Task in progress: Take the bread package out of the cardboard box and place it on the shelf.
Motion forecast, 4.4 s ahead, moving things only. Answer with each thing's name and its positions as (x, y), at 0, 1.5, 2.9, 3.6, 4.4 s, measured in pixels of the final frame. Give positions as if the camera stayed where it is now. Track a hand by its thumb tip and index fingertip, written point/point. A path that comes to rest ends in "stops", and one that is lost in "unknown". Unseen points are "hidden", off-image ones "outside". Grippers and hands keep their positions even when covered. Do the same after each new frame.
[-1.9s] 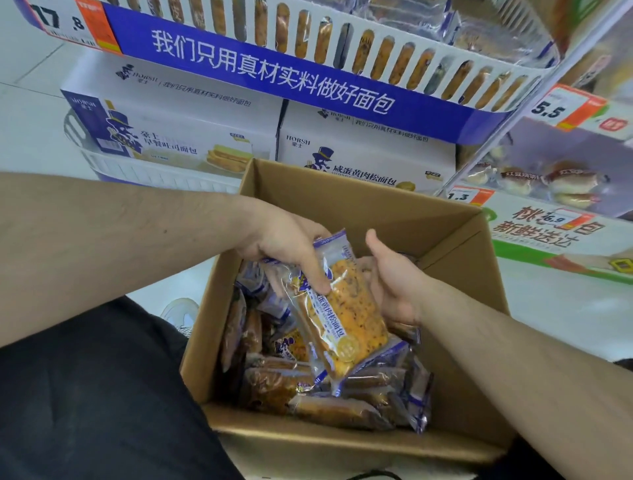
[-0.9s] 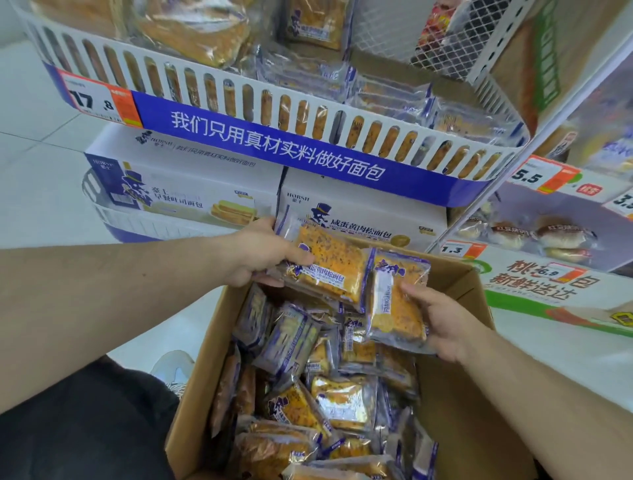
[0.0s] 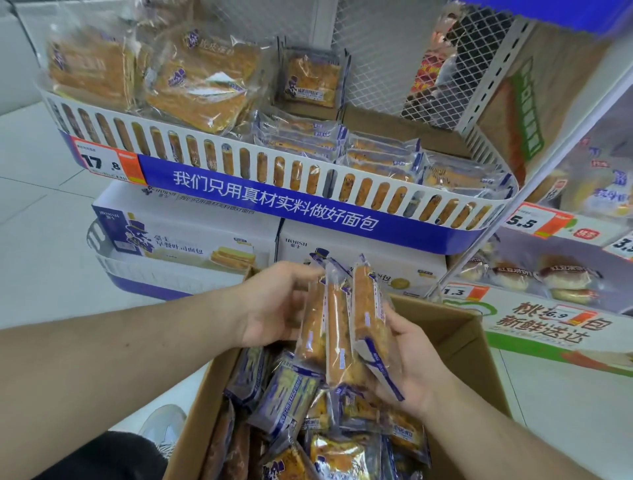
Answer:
stack of orange bread packages: (341, 325) (326, 193) (325, 79) (316, 94) (310, 95)
left hand: (327, 275)/(332, 296) (350, 224)/(302, 185) (315, 133)/(306, 118) (314, 141)/(309, 136) (345, 218)/(342, 208)
right hand: (374, 299)/(337, 311) (348, 206)/(341, 203) (312, 80)/(324, 86) (329, 105)/(332, 109) (364, 129)/(352, 129)

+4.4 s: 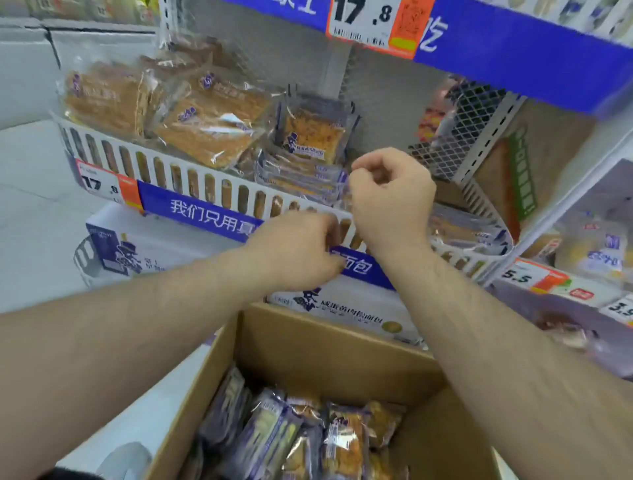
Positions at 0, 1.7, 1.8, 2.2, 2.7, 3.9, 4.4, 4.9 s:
stack of orange bread packages: (265, 435) (228, 406) (229, 404) (302, 443) (334, 366) (347, 356) (359, 345) (319, 407)
right hand: (362, 170)/(350, 170) (236, 378)/(217, 398) (241, 385)/(223, 401) (297, 406)/(277, 426) (380, 339)/(341, 357) (346, 352)/(338, 334) (364, 341)/(354, 330) (341, 381)/(329, 380)

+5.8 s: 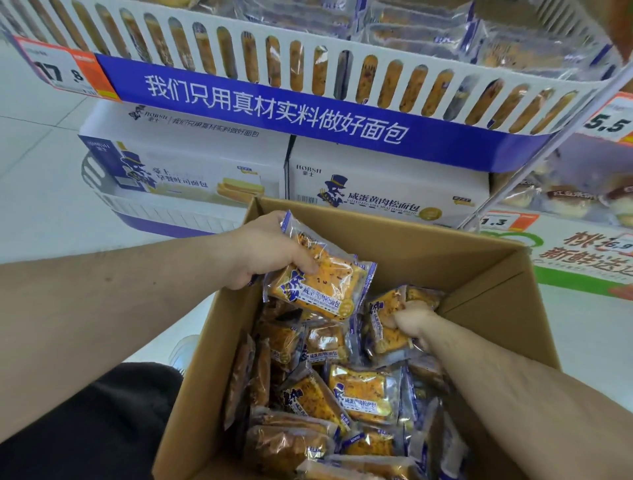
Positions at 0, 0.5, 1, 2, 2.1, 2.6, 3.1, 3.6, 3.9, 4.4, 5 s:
stack of orange bread packages: (318, 277) (341, 326) (372, 329) (391, 240) (389, 238) (372, 201) outside outside outside outside outside
left hand: (316, 274)/(316, 247) (336, 293)/(348, 286) (362, 215)/(368, 280) (339, 261)/(363, 237) (349, 248)/(364, 241) (353, 167)/(345, 189) outside outside outside outside (375, 219)/(390, 159)
right hand: (383, 324)/(393, 314) (422, 286)/(400, 282) (365, 298)/(348, 275) (462, 180)/(384, 228) (438, 194)/(380, 227) (392, 231)/(371, 224) outside outside outside (335, 3)/(347, 14) (388, 163)/(384, 156)

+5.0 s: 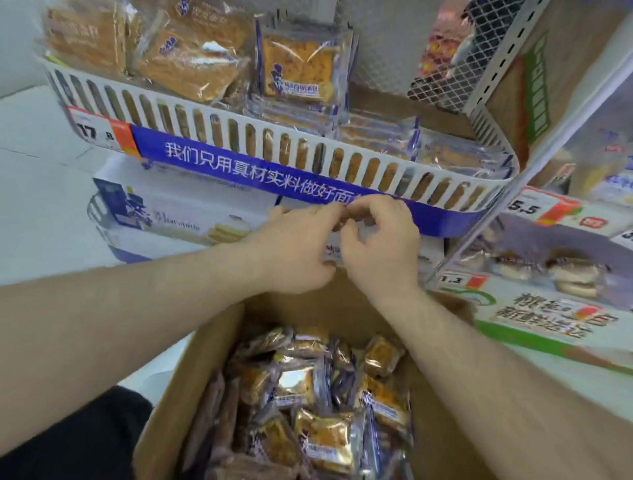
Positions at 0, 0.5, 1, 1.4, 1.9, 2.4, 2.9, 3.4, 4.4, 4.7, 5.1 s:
stack of orange bread packages: (329, 440) (324, 439) (319, 440) (354, 353) (356, 301) (311, 312) (271, 314) (291, 296) (338, 293) (315, 209) (314, 191)
left hand: (337, 261)/(352, 216) (289, 355)/(304, 330) (279, 362)/(289, 340) (304, 347)/(297, 298) (324, 304)/(341, 291) (326, 303)/(330, 292) (289, 309)/(289, 298) (305, 291)/(296, 268) (348, 284)/(354, 286) (326, 202)/(329, 204) (330, 196)/(312, 186)
right hand: (348, 219)/(345, 213) (319, 430)/(336, 400) (324, 461)/(323, 420) (356, 356)/(350, 347) (389, 313)/(358, 295) (340, 285)/(325, 298) (268, 446)/(280, 416) (405, 301)/(386, 303) (360, 249)/(337, 270) (389, 229)/(350, 246) (322, 196)/(334, 201)

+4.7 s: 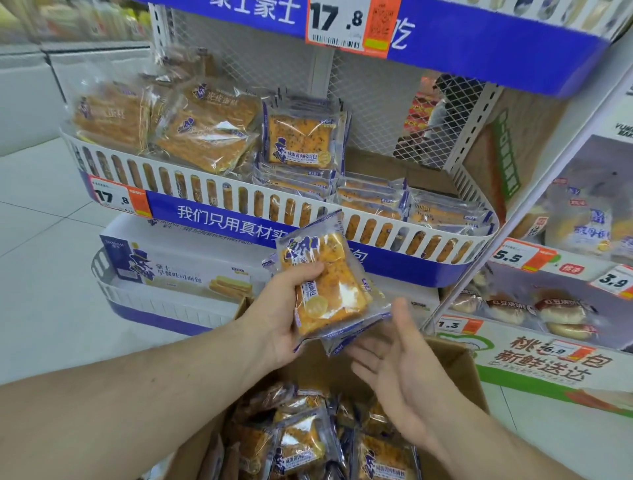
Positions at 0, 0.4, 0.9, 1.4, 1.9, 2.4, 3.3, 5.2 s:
stack of orange bread packages: (324, 280) (325, 266) (344, 242) (320, 131) (303, 162) (299, 164) stops
left hand: (332, 269)/(333, 268) (337, 266)/(317, 251) (342, 239)/(327, 225) (298, 141)/(283, 111) (285, 159)/(290, 100) (291, 156)/(294, 113) (324, 389)/(326, 352) (286, 384)/(294, 356)
right hand: (392, 296)/(355, 308) (331, 268)/(338, 266) (351, 251)/(355, 234) (316, 137)/(354, 113) (306, 166)/(321, 156) (317, 152)/(348, 107) (340, 380)/(339, 387) outside

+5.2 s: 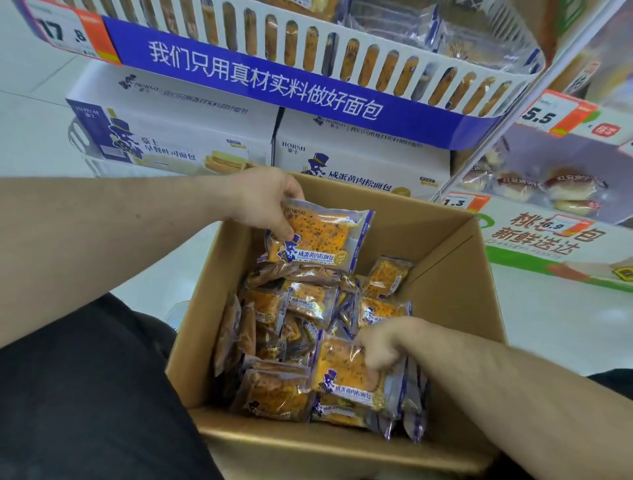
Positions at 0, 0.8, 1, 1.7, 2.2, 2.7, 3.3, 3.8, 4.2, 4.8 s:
stack of orange bread packages: (318, 238) (394, 232) (398, 200) (370, 190) (370, 173) (368, 88) outside outside outside outside
left hand: (295, 240)/(302, 216) (352, 213)/(361, 222) (333, 142)/(349, 188) (352, 172)/(369, 195) (364, 164)/(372, 177) (353, 98)/(322, 108) outside/(372, 21) outside (440, 17)/outside outside
right hand: (365, 387)/(354, 357) (425, 229)/(382, 221) (413, 197)/(365, 197) (375, 181)/(355, 187) (390, 155)/(385, 169) (363, 135)/(358, 137) (449, 73)/(413, 84) outside outside outside

